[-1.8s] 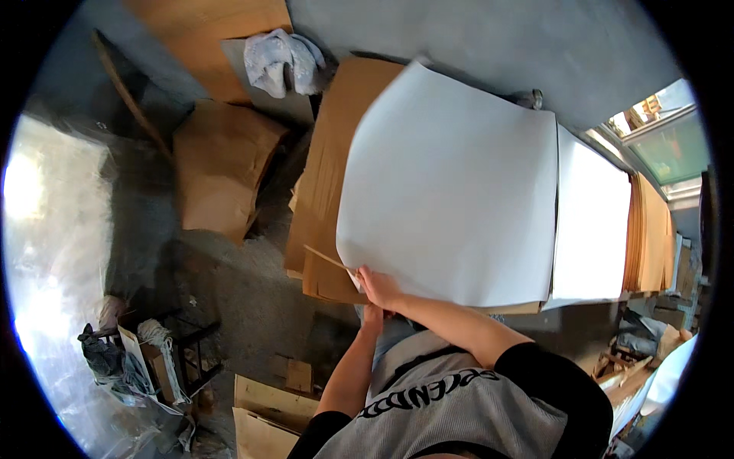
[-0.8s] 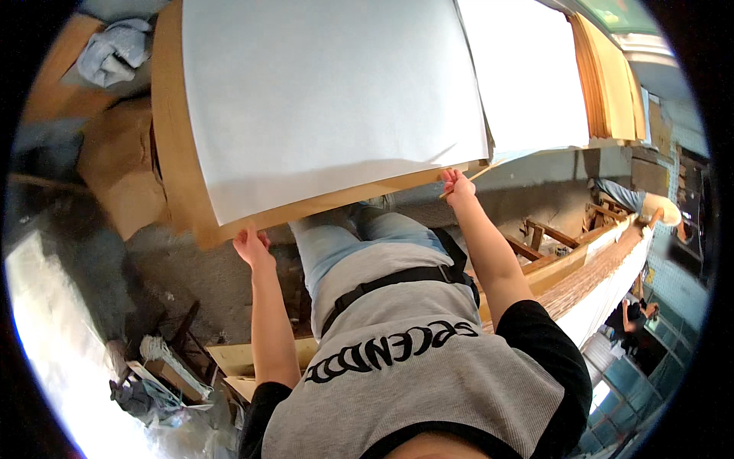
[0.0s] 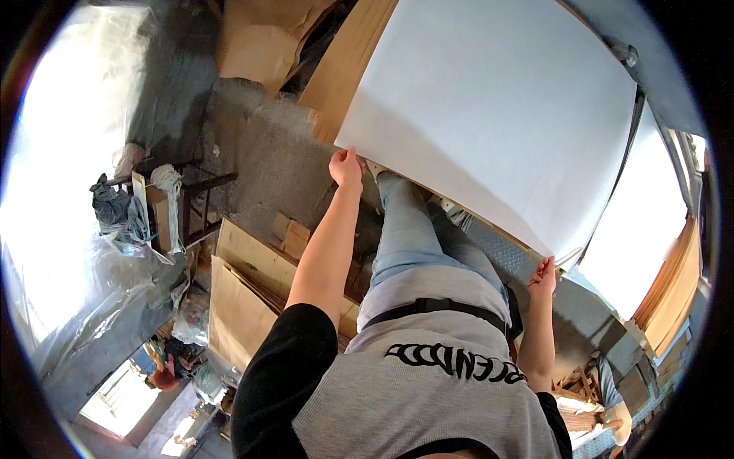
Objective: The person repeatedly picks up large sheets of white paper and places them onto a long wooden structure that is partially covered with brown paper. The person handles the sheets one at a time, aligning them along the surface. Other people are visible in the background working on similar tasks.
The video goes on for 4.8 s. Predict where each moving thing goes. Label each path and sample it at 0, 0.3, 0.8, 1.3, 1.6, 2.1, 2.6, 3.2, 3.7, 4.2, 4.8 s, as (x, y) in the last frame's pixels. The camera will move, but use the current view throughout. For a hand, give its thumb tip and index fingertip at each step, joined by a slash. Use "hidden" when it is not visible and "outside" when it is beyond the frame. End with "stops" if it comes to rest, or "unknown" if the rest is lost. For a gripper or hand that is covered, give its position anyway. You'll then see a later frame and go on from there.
large white paper sheet: (493, 120) (492, 122) (490, 128) (496, 131) (496, 126) (517, 124) (570, 152) hidden hidden outside (457, 443)
large brown paper sheet: (447, 203) (444, 202) hidden hidden hidden hidden (516, 186) outside outside outside outside
thin wooden stick: (557, 265) (557, 265) (554, 268) (530, 262) (523, 257) (524, 261) (573, 290) outside hidden hidden (480, 406)
left hand: (352, 147)/(352, 153) (353, 146)/(352, 152) (349, 146)/(347, 152) (375, 141)/(379, 150) (361, 140)/(366, 149) (346, 141)/(352, 152) outside unknown
right hand: (555, 258)/(548, 259) (552, 259)/(546, 258) (548, 262)/(542, 261) (523, 257)/(512, 256) (517, 245)/(508, 247) (518, 249)/(506, 251) (560, 282)/(547, 277) outside outside outside (466, 416)/(465, 410)

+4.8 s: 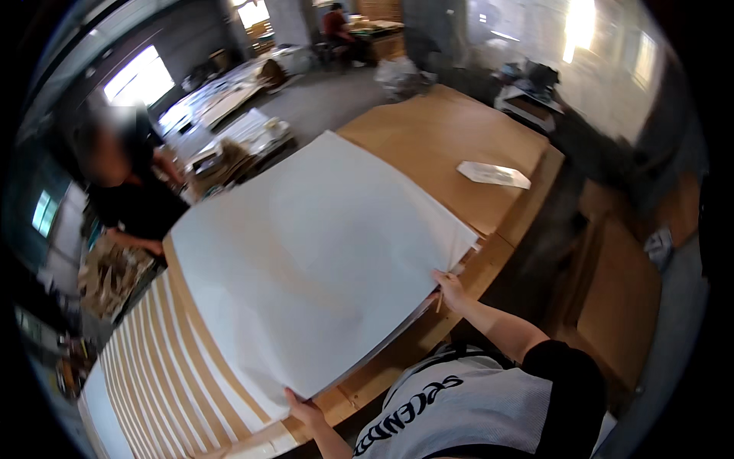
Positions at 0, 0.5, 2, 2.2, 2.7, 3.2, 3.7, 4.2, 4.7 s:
large white paper sheet: (315, 262) (326, 268) (319, 287) (317, 286) (315, 289) (311, 285) (324, 295) (332, 294) (336, 291)
large brown paper sheet: (204, 339) (216, 350) (221, 364) (222, 365) (219, 364) (215, 358) (227, 374) (221, 362) (225, 355)
thin wooden stick: (443, 293) hidden (466, 263) (467, 264) (466, 268) (466, 266) (467, 266) (469, 258) (466, 253)
left hand: (286, 391)/(288, 383) (294, 393)/(297, 385) (276, 416)/(283, 416) (275, 416)/(283, 416) (276, 418)/(282, 418) (275, 416)/(281, 416) (276, 417)/(281, 417) (314, 397)/(308, 393) (316, 398)/(311, 396)
right hand: (438, 272)/(429, 276) (441, 272)/(435, 275) (452, 260)/(446, 259) (451, 261)/(445, 260) (451, 264)/(445, 263) (453, 263)/(447, 261) (452, 263)/(447, 261) (452, 269)/(448, 268) (454, 268)/(449, 277)

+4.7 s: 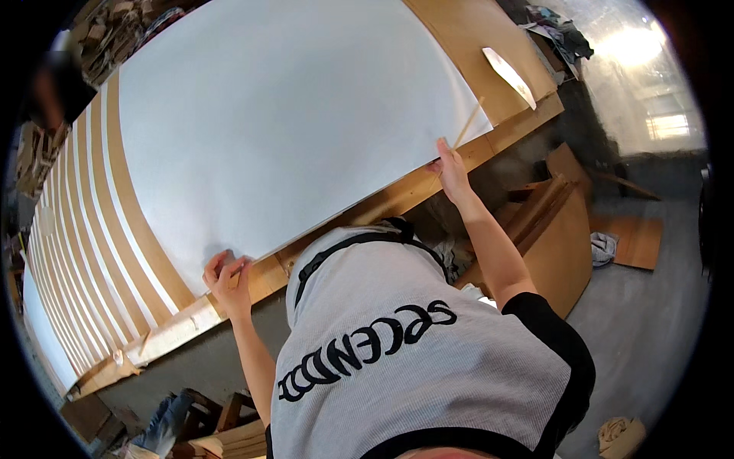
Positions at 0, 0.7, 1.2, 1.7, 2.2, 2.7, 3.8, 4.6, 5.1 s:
large white paper sheet: (292, 126) (293, 109) (299, 104) (291, 68) stops
large brown paper sheet: (135, 207) (132, 188) (127, 188) (124, 186) hidden hidden hidden hidden hidden
thin wooden stick: (463, 132) (475, 142) (474, 195) (482, 183) (532, 200) (541, 242) (584, 146) (567, 63) (524, 2)
left hand: (247, 266)/(242, 263) (243, 266)/(238, 264) (242, 269)/(239, 266) (304, 260)/(299, 257) (469, 199)/(464, 198) (531, 174)/(529, 176) (564, 119)/(561, 120) (553, 72)/(550, 72) (524, 24)/(518, 21)
right hand: (445, 142)/(434, 149) (457, 146)/(450, 154) (472, 199)/(462, 201) (484, 186)/(474, 186) (532, 212)/(525, 212) (541, 247)/(535, 245) (586, 151)/(582, 151) (570, 69)/(571, 71) (530, 5)/(528, 6)

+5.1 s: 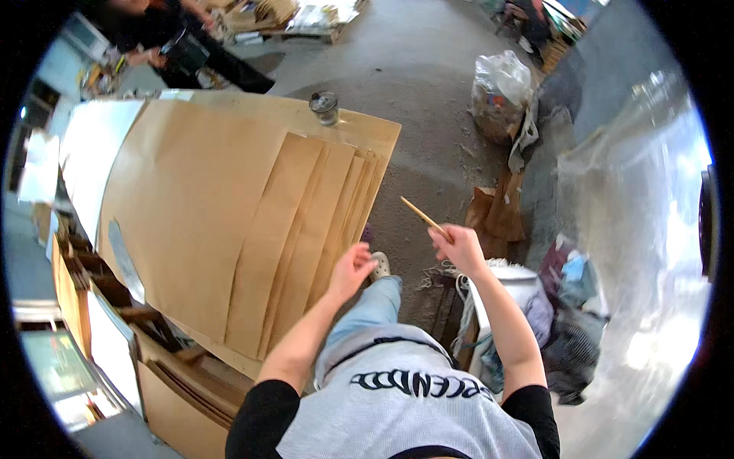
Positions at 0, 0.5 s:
thin wooden stick: (427, 219) (341, 103)
left hand: (373, 263)/(367, 249) (358, 140)/(330, 134)
right hand: (435, 236)/(435, 235) (347, 115)/(329, 97)

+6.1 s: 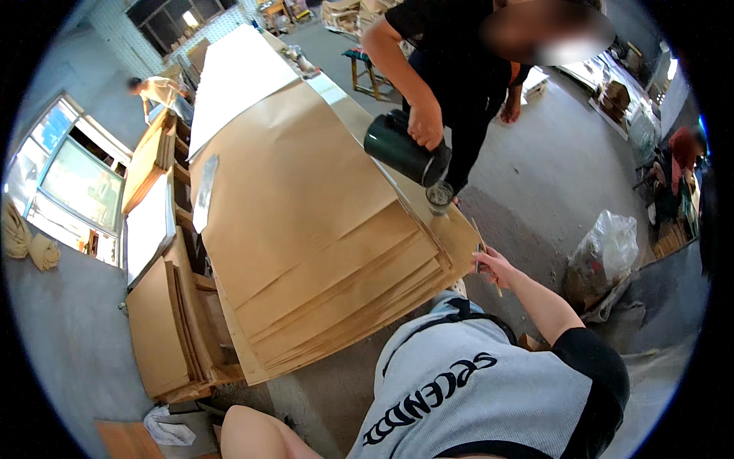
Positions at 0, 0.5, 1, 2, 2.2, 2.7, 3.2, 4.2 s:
thin wooden stick: (486, 257) (481, 246) (489, 233) (420, 192) (422, 193) (411, 178) (272, 346) (212, 392)
round jar lid: (478, 258) (472, 252) (480, 234) (432, 203) stops
right hand: (475, 256)/(475, 250) (474, 248)/(475, 240) (477, 239)/(481, 227) (440, 216)/(433, 185) (440, 216)/(429, 184) (416, 195)/(415, 180) (286, 349)/(288, 344) (214, 395)/(219, 389)

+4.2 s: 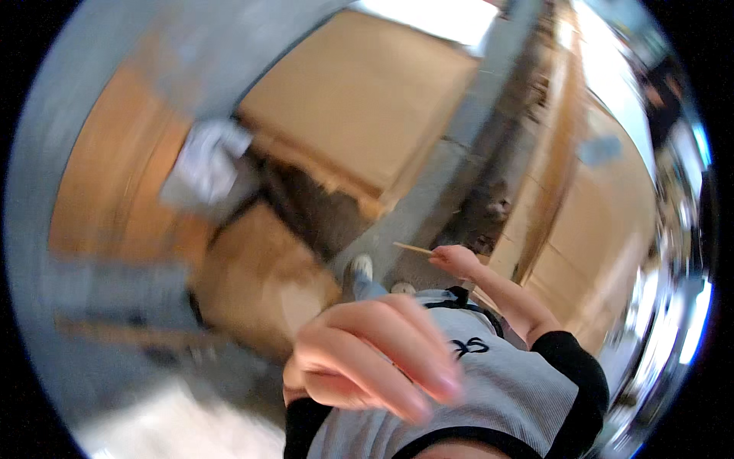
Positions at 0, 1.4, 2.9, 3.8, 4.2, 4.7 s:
thin wooden stick: (422, 250) (515, 149) (375, 92) (293, 137) stops
large brown paper sheet: (361, 101) (361, 101) (361, 101) (337, 95) (340, 89) (346, 89)
left hand: (375, 399)/(397, 392) (532, 106)/(535, 111) (407, 146)/(410, 152) (420, 224)/(420, 224) (410, 233)/(412, 234) (407, 237)/(409, 237)
right hand: (431, 262)/(436, 259) (522, 162)/(518, 165) (381, 80)/(377, 83) (302, 125)/(302, 131) (301, 121)/(298, 126) (305, 122)/(304, 128)

